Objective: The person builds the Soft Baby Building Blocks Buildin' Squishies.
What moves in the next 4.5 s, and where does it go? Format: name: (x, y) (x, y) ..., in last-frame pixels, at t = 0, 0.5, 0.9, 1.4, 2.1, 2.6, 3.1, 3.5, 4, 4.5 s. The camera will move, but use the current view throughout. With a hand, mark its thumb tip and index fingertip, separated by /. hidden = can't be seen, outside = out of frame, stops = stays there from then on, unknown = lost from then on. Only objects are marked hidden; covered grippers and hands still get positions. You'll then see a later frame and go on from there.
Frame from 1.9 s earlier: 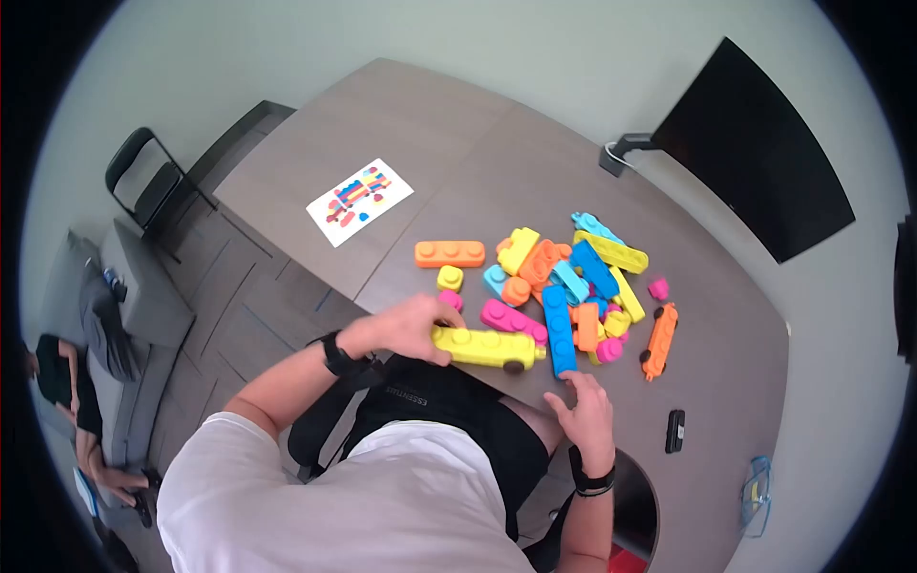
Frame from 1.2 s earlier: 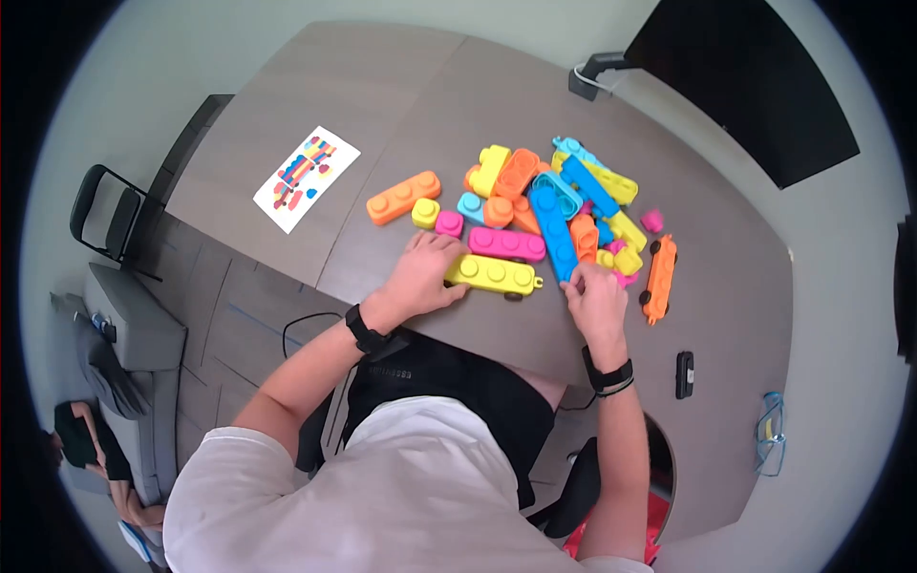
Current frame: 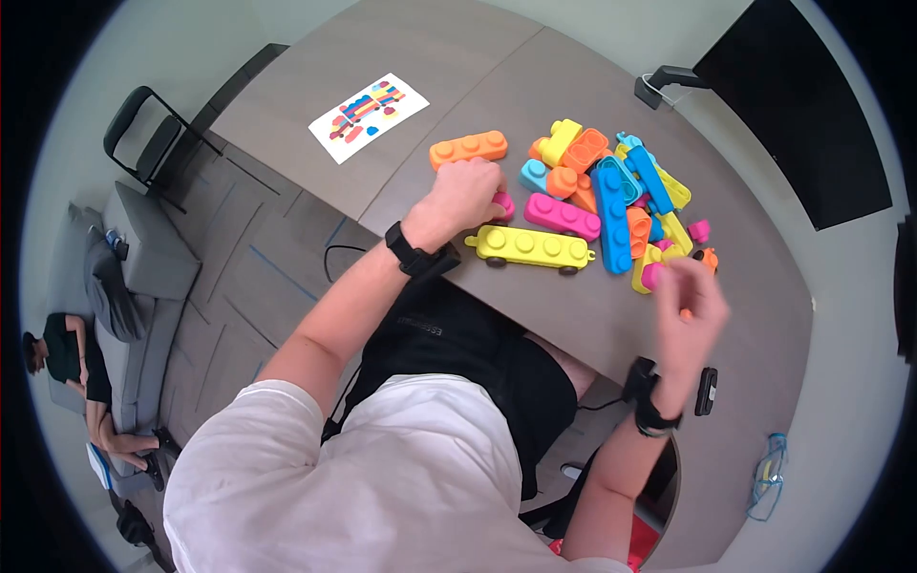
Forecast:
yellow wheeled base: (532, 248) (523, 254) (524, 254) (526, 263) (514, 253) (521, 269) (537, 275) stops
pink single-stud block: (502, 206) (500, 228) (488, 234) (488, 233) (477, 226) (496, 236) stops
pink three-stud block: (562, 216) (562, 216) (562, 216) (556, 215) (548, 235) (539, 258) (562, 265) stops
yellow single-stud block: (485, 173) (485, 173) (485, 173) (485, 173) (485, 173) (485, 173) (483, 178) (468, 173) (515, 215) (522, 251)
blue four-stud block: (613, 221) (613, 221) (613, 221) (613, 221) (613, 221) (613, 221) (613, 221) (593, 243) (606, 249) (586, 241)
left hand: (498, 207)/(495, 190) (491, 233)/(500, 214) (481, 242)/(488, 224) (473, 237)/(487, 223) (463, 231)/(477, 215) (482, 239)/(500, 221) (484, 186)/(489, 162) (470, 182)/(464, 155) (502, 212)/(526, 190) (510, 240)/(541, 236)
right hand: (659, 267)/(667, 260) (552, 276)/(555, 257) (550, 281)/(561, 254) (574, 238)/(576, 206) (561, 243)/(566, 223) (542, 269)/(546, 249) (568, 267)/(573, 242) (588, 296)/(611, 276) (621, 291)/(626, 270) (601, 284)/(611, 248)

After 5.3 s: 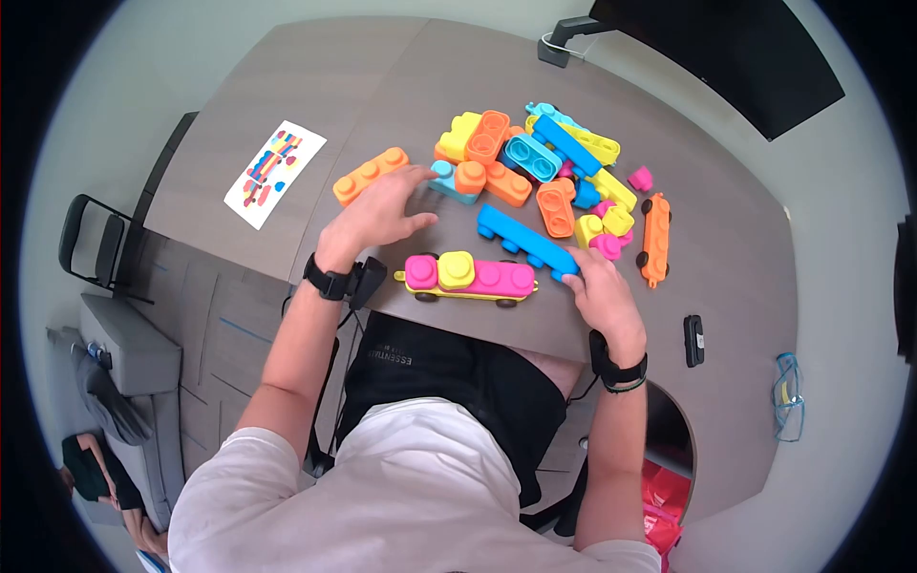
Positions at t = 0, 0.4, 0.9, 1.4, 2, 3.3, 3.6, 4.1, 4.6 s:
yellow wheeled base: (466, 294) (466, 294) (466, 294) (466, 294) (466, 294) (494, 299) (485, 298) (477, 301) (466, 299)
pink three-stud block: (490, 276) (490, 276) (490, 276) (490, 276) (490, 276) (505, 292) (503, 295) (490, 297) (473, 293)
yellow single-stud block: (456, 269) (456, 269) (456, 269) (456, 269) (456, 269) (485, 271) (472, 271) (458, 275) (437, 274)
blue four-stud block: (527, 242) (564, 253) (572, 261) (566, 262) stops
light blue two-stud block: (449, 182) (448, 193) (448, 204) (472, 209) (478, 211) (537, 278) (523, 274) (502, 278) (473, 272)
orange single-stud block: (470, 178) (470, 188) (460, 174) (440, 160) (423, 165) stops
left hand: (430, 211)/(435, 171) (462, 202)/(460, 168) (458, 184)/(454, 154) (435, 169)/(427, 157) (462, 238)/(489, 209) (465, 287)/(481, 252) (456, 285)/(481, 253) (467, 297)/(480, 256) (460, 298)/(451, 255)
right hand: (567, 276)/(569, 250) (595, 287)/(600, 264) (599, 295)/(606, 272) (591, 298)/(601, 289) (572, 313)/(590, 290) (547, 296)/(550, 264) (536, 295)/(529, 260) (511, 297)/(508, 266) (490, 292)/(481, 253)

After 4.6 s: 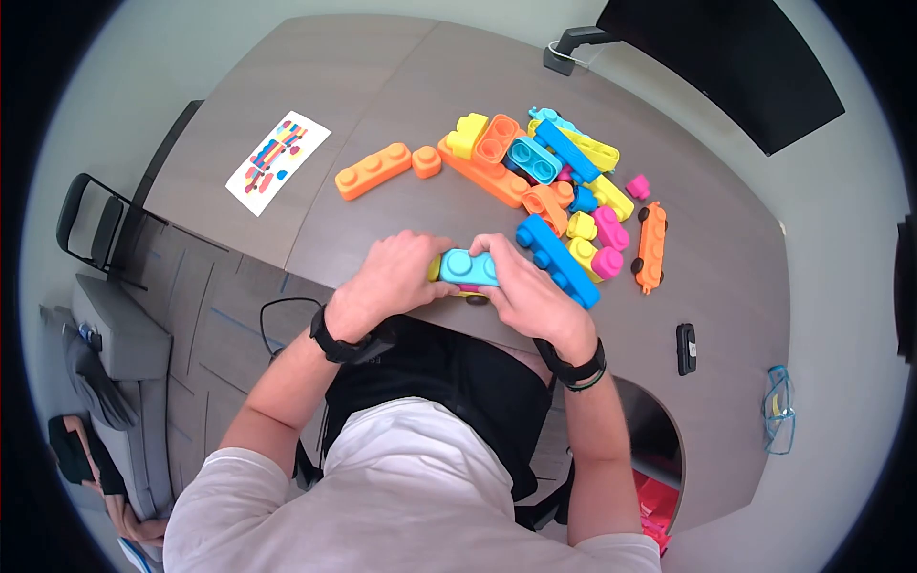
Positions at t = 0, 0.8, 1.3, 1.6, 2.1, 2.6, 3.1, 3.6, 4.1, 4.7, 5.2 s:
yellow wheeled base: (461, 294) (457, 293) (445, 291) (447, 281) (435, 280) (448, 282) (456, 284) (446, 279) (438, 277) (423, 271) (402, 251)
pink three-stud block: (468, 288) (472, 289) (464, 290) (461, 277) (446, 275) (449, 275) (451, 274) (453, 274) (451, 270) (434, 264) (411, 244)
yellow single-stud block: (434, 268) (426, 264) (423, 261) (419, 250) (408, 248) (409, 251) (418, 252) hidden hidden hidden hidden
light blue two-stud block: (470, 268) (466, 269) (462, 266) (458, 252) (458, 270) (427, 257) (444, 266) (463, 270) (462, 267) (449, 260) (420, 238)
orange two-stud block: (546, 208) (546, 208) (542, 201) (536, 189) (478, 243) (464, 245) (462, 243) (464, 245) (460, 245) (444, 236) (417, 212)
light blue wheeled base: (553, 119) (553, 119) (553, 119) (553, 119) (553, 119) (553, 119) (553, 119) (553, 119) (558, 121) (618, 136) (655, 157)
left hand: (455, 292)/(448, 250) (453, 290)/(449, 248) (445, 288)/(450, 243) (444, 271)/(450, 206) (438, 262)/(459, 216) (437, 277)/(451, 213) (457, 267)/(461, 190) (449, 264)/(454, 219) (446, 262)/(449, 220) (431, 253)/(436, 211) (404, 224)/(409, 187)
right hand: (485, 287)/(478, 248) (499, 245)/(511, 213) (528, 235)/(546, 205) (521, 236)/(542, 182) (484, 242)/(496, 230) (471, 268)/(488, 229) (469, 264)/(487, 222) (475, 267)/(489, 224) (618, 156)/(617, 146) (643, 143)/(649, 137) (696, 152)/(696, 153)

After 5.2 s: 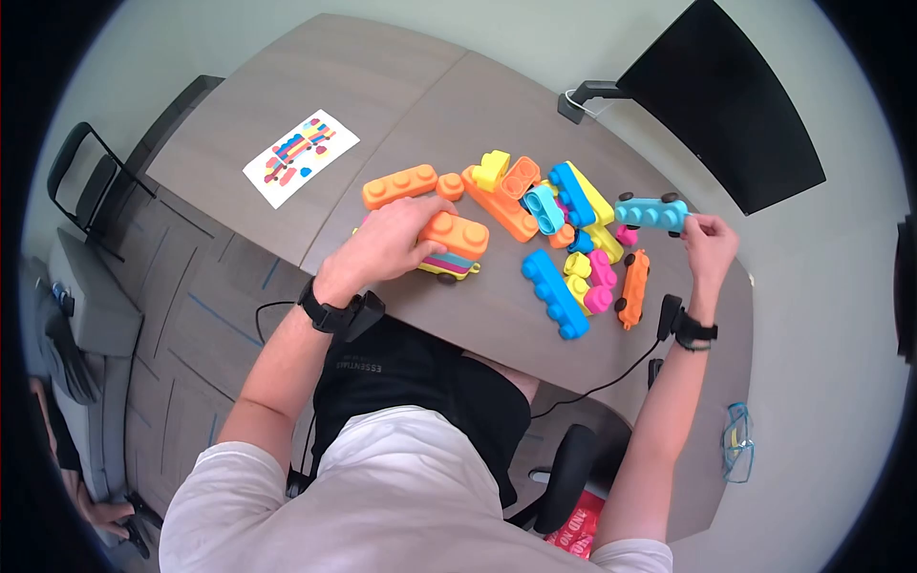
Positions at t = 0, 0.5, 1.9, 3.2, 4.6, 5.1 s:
yellow wheeled base: (433, 268) (429, 234) (422, 235) (353, 233) stops
pink three-stud block: (444, 264) (437, 223) (431, 226) (364, 227) stops
yellow single-stud block: hidden (385, 196) (382, 199) hidden (348, 201) (348, 201)
light blue two-stud block: (453, 259) (450, 213) (450, 215) (412, 217) stops
orange two-stud block: (454, 235) (432, 183) (428, 188) (396, 201) stops
light blue wheeled base: (652, 213) (540, 270) (537, 268) (478, 274) stops
orange four-stud block: (500, 205) (500, 205) (500, 205) (500, 205) (495, 203) (507, 245)
left hand: (439, 244)/(448, 211) (421, 196)/(426, 159) (416, 203)/(421, 169) (401, 205)/(419, 162) (474, 294)/(496, 254) (459, 239)/(477, 197)
right hand: (688, 214)/(687, 214) (611, 268)/(613, 283) (600, 284)/(602, 293) (528, 301)/(531, 311) (523, 222)/(527, 213) (532, 270)/(538, 246)

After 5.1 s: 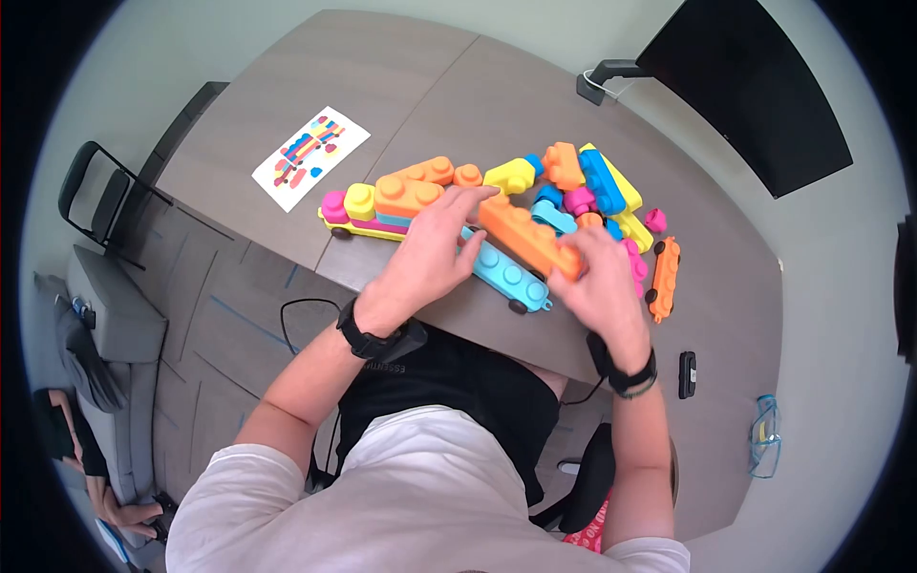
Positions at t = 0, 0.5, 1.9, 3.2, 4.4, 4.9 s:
light blue wheeled base: (500, 272) (485, 278) (490, 284) (490, 288) (500, 292) (500, 292)
orange four-stud block: (530, 239) (493, 258) (500, 267) (498, 270) (509, 283) (509, 283)
blue single-stud block: hidden (552, 202) (552, 202) (542, 194) (500, 225) (501, 237)
yellow two-stud block: (509, 178) (502, 227) stops
left hand: (479, 237)/(495, 191) (457, 252)/(469, 212) (462, 255)/(469, 236) (467, 268)/(469, 239) (503, 254)/(500, 195) (485, 256)/(516, 208)
right hand: (558, 267)/(563, 240) (528, 301)/(531, 264) (529, 297)/(538, 275) (536, 196)/(548, 181) (512, 217)/(515, 208) (637, 232)/(648, 217)

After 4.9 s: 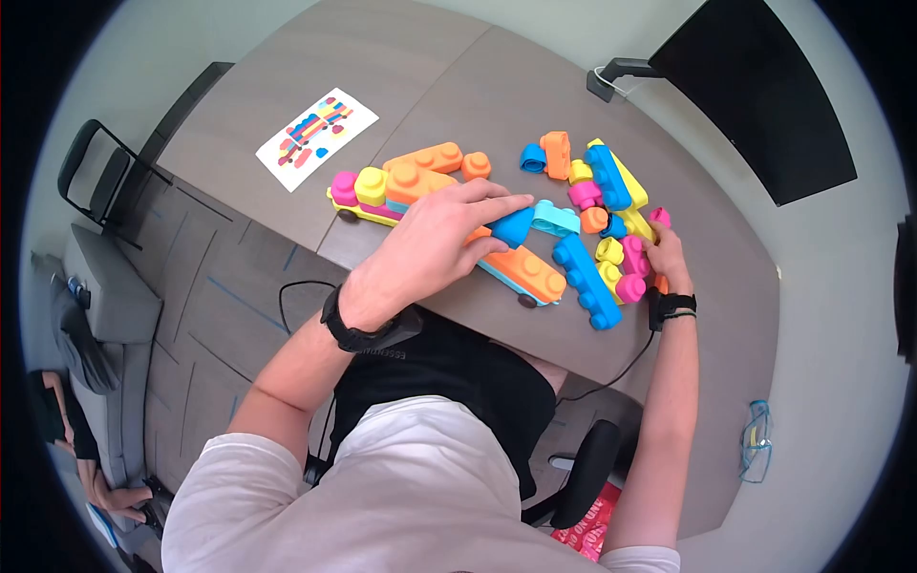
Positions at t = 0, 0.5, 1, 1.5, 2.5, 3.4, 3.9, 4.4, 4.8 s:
blue single-stud block: (513, 225) (496, 227) (492, 230) (494, 229) (489, 228) (488, 226) hidden hidden hidden
yellow three-stud block: (638, 226) (655, 237) (621, 253) (549, 259) (528, 259) (528, 267) (536, 272) stops
left hand: (495, 243)/(530, 196) (472, 235)/(515, 203) (464, 232)/(503, 207) (469, 234)/(499, 203) (484, 241)/(506, 203) (487, 261)/(504, 220) (505, 283)/(533, 237) (501, 276)/(518, 231) (500, 283)/(522, 236)
right hand: (641, 230)/(653, 216) (679, 231)/(679, 233) (673, 247)/(646, 251) (598, 259)/(579, 265) (570, 260)/(568, 260) (566, 265)/(557, 261) (562, 270)/(561, 261) (639, 274)/(641, 261) (626, 242)/(644, 239)

